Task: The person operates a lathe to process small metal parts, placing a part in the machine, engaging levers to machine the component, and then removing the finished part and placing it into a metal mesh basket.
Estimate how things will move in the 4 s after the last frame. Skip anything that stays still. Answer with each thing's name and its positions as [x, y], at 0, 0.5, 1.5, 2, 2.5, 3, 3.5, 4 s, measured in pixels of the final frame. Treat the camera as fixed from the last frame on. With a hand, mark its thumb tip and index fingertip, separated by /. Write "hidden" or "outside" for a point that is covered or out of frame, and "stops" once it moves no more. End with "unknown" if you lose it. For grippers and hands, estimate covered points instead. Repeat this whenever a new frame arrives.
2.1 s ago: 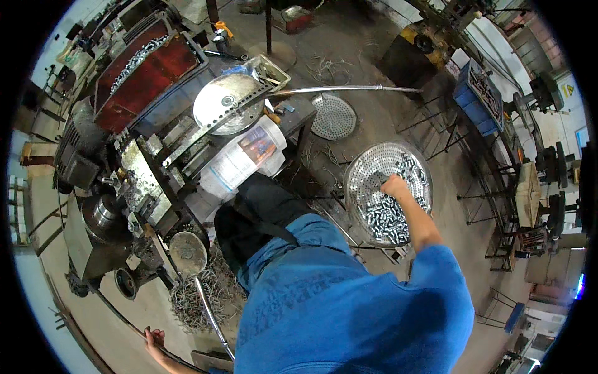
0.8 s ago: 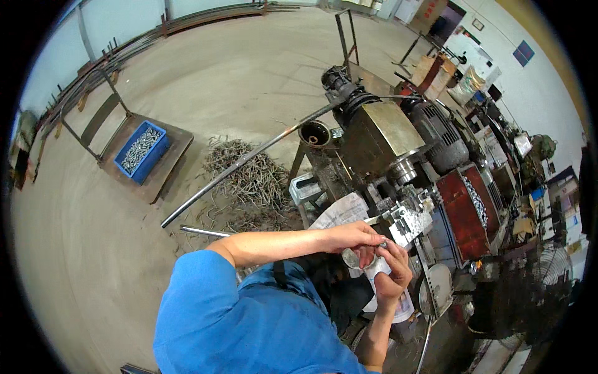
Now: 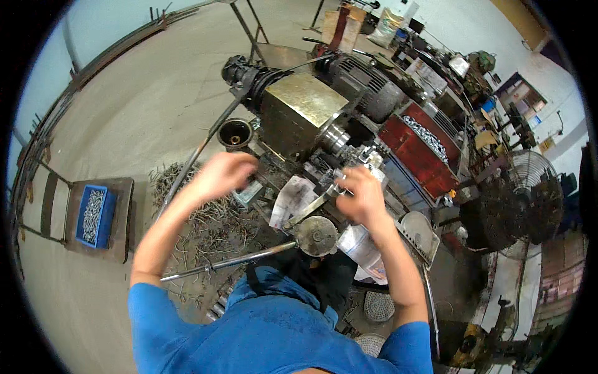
long dark steel clamping lever: [192, 161] [190, 183] [150, 158] [167, 147] stops
shiny steel feed lever: [433, 313] [433, 313] [433, 313] [433, 313] [434, 306] [392, 309] [408, 310] [439, 309]
small black switch handle: hidden hidden hidden [241, 188] [232, 180] [232, 180] [232, 180] [243, 188]
small silver metal sleeve: [338, 175] [353, 150] [345, 149] stops
left hand: [251, 169]/[255, 167] [189, 204]/[185, 200] [147, 169]/[147, 166] [240, 200]/[233, 192] [217, 191]/[215, 186] [192, 212]/[190, 212] [223, 189]/[220, 182] [243, 197]/[233, 192]
right hand: [342, 199]/[340, 185] [353, 158]/[352, 151] [369, 159]/[365, 145] [422, 259]/[424, 247] [425, 313]/[433, 309] [372, 324]/[381, 325] [398, 326]/[406, 325] [410, 295]/[419, 288]

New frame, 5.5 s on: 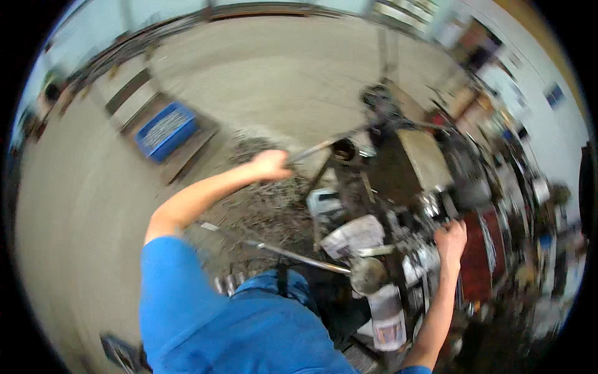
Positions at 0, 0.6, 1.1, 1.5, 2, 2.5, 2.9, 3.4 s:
long dark steel clamping lever: [299, 157] [299, 138] [294, 127] [292, 133] [285, 153] stops
small silver metal sleeve: hidden hidden hidden hidden [401, 290] [395, 278] [413, 238] hidden
left hand: [288, 175]/[277, 170] [296, 150]/[291, 149] [294, 137]/[294, 139] [285, 141]/[291, 128] [409, 287]/[395, 305] [396, 282]/[391, 275] [390, 223]/[392, 215] [275, 175]/[271, 161]
right hand: [442, 230]/[446, 227] [429, 352]/[440, 345] outside outside [389, 317]/[402, 298] [389, 300]/[395, 285] [411, 255]/[414, 240] [424, 223]/[427, 220]

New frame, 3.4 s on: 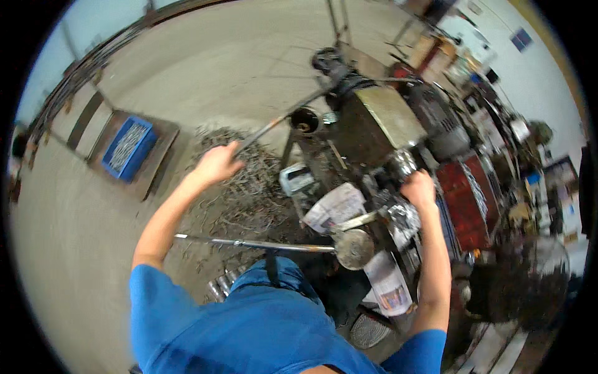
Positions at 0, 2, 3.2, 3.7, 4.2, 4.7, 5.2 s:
long dark steel clamping lever: [248, 143] [237, 109] [237, 109] [237, 109] [237, 109] [251, 125] [257, 129]
shiny steel feed lever: hidden [421, 353] [382, 344] [416, 356] stops
steel lathe tool carriage: [402, 223] [399, 207] [402, 204] [407, 215] stops
small black switch handle: hidden [288, 160] [282, 160] [291, 170] [296, 175] stops
small silver metal sleeve: hidden [400, 172] [400, 172] [400, 172] [400, 172] [398, 168] [492, 181]
left hand: [241, 165]/[234, 151] [280, 166]/[280, 161] [266, 166]/[268, 161] [295, 178]/[284, 175] [291, 158]/[286, 149] [250, 142]/[234, 134] [256, 143]/[252, 144]
right hand: [407, 186]/[410, 183] [409, 350]/[424, 343] [358, 360]/[367, 362] [399, 344]/[414, 342] [421, 232]/[431, 220] [394, 183]/[396, 180] [469, 201]/[482, 187]

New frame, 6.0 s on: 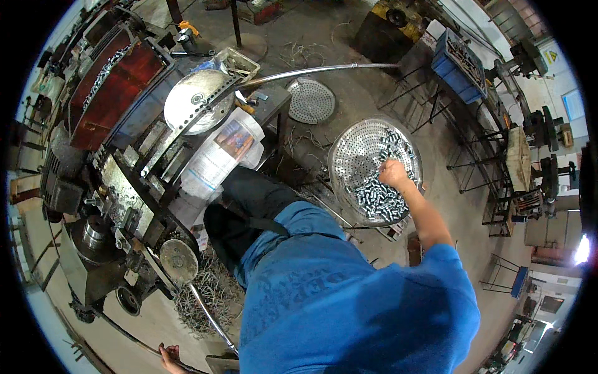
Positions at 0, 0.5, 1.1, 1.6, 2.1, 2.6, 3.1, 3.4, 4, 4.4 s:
long dark steel clamping lever: [152, 350] [150, 348] [172, 361] [172, 361] [162, 356] [170, 346] [154, 365] [158, 360] stops
shiny steel feed lever: [322, 68] [322, 68] [322, 68] [322, 68] [322, 68] [322, 68] [322, 68] [322, 68] [325, 84] [298, 150]
steel lathe tool carriage: [126, 192] [126, 192] [126, 192] [126, 192] [126, 192] [126, 192] [126, 192] [126, 192] [143, 185] [129, 200]
small silver metal sleeve: hidden hidden [177, 253] [158, 265] [102, 212] [98, 220] [94, 230] stops
left hand: [159, 345]/[161, 341] [158, 345]/[160, 341] [167, 257]/[183, 243] [151, 263]/[174, 262] [155, 356]/[160, 360] [186, 353]/[182, 356] [155, 365]/[149, 367] [178, 282]/[173, 286] [204, 322]/[202, 324] [212, 325]/[212, 324]
right hand: [384, 175]/[385, 169] [381, 184]/[378, 176] [224, 257]/[188, 255] [191, 267]/[172, 271] [115, 210]/[110, 208] [114, 216]/[112, 211] [111, 221]/[102, 221] [203, 131]/[189, 125] [339, 92]/[339, 83] [323, 174]/[328, 162]

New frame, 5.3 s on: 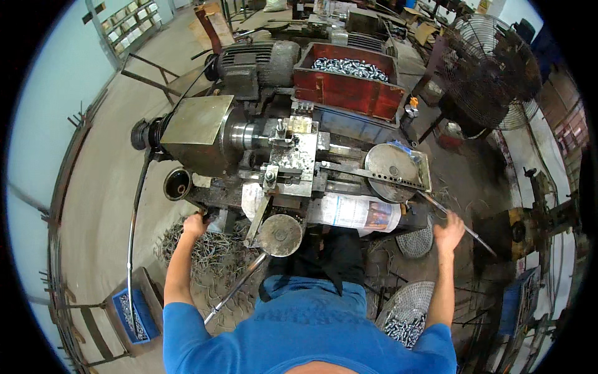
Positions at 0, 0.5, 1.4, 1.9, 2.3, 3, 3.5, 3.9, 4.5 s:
long dark steel clamping lever: [133, 229] [133, 229] [154, 239] [155, 232] [145, 233] [145, 228] [153, 229] [144, 258] [144, 258]
small silver metal sleeve: hidden hidden hidden hidden hidden hidden [383, 240] [285, 214] [278, 203]
left hand: [209, 220]/[202, 214] [217, 226]/[208, 223] [163, 243]/[154, 247] [163, 240]/[163, 243] [153, 237]/[154, 239] [152, 230]/[153, 233] [160, 234]/[153, 229] [270, 227]/[273, 237] [258, 215]/[257, 217]
right hand: [440, 227]/[451, 211] [408, 208]/[409, 193] [265, 153]/[267, 148] [352, 121]/[344, 93] [431, 272]/[433, 260] [404, 316]/[407, 315] [393, 262]/[388, 250] [290, 254]/[272, 238] [282, 236]/[261, 221]

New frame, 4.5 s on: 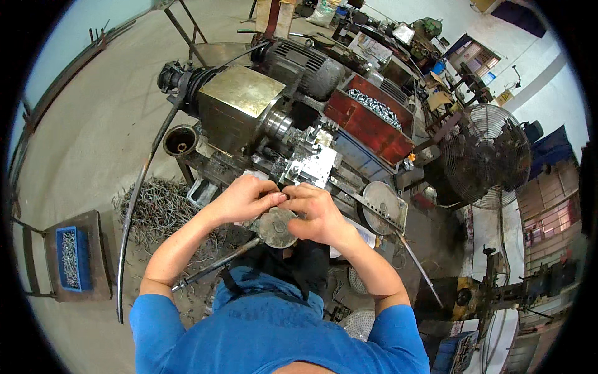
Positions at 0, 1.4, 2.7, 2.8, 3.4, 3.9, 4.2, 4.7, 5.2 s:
long dark steel clamping lever: [134, 194] [107, 153] [121, 170] [121, 170] [121, 170] [121, 170] [121, 170] [121, 170] [141, 183]
shiny steel feed lever: [421, 268] [421, 268] [396, 289] [380, 285] [370, 284] [419, 269] stops
small black switch handle: [217, 190] [217, 190] [217, 190] [217, 190] [217, 190] [202, 182] [206, 187] stops
small silver metal sleeve: [284, 196] hidden [288, 133] stops
left hand: [283, 198]/[275, 201] [97, 163]/[94, 160] [142, 227]/[140, 223] [140, 234]/[139, 230] [153, 210]/[152, 209] [194, 192]/[184, 190] [205, 196]/[197, 195] [166, 163]/[163, 158] [146, 195]/[132, 195]
right hand: [297, 224]/[282, 204] [285, 145]/[288, 140] [389, 294]/[394, 292] [373, 299]/[379, 299] [357, 299]/[364, 298] [395, 274]/[410, 263] [377, 279]/[384, 271] [309, 158]/[306, 143] [284, 146]/[287, 141]

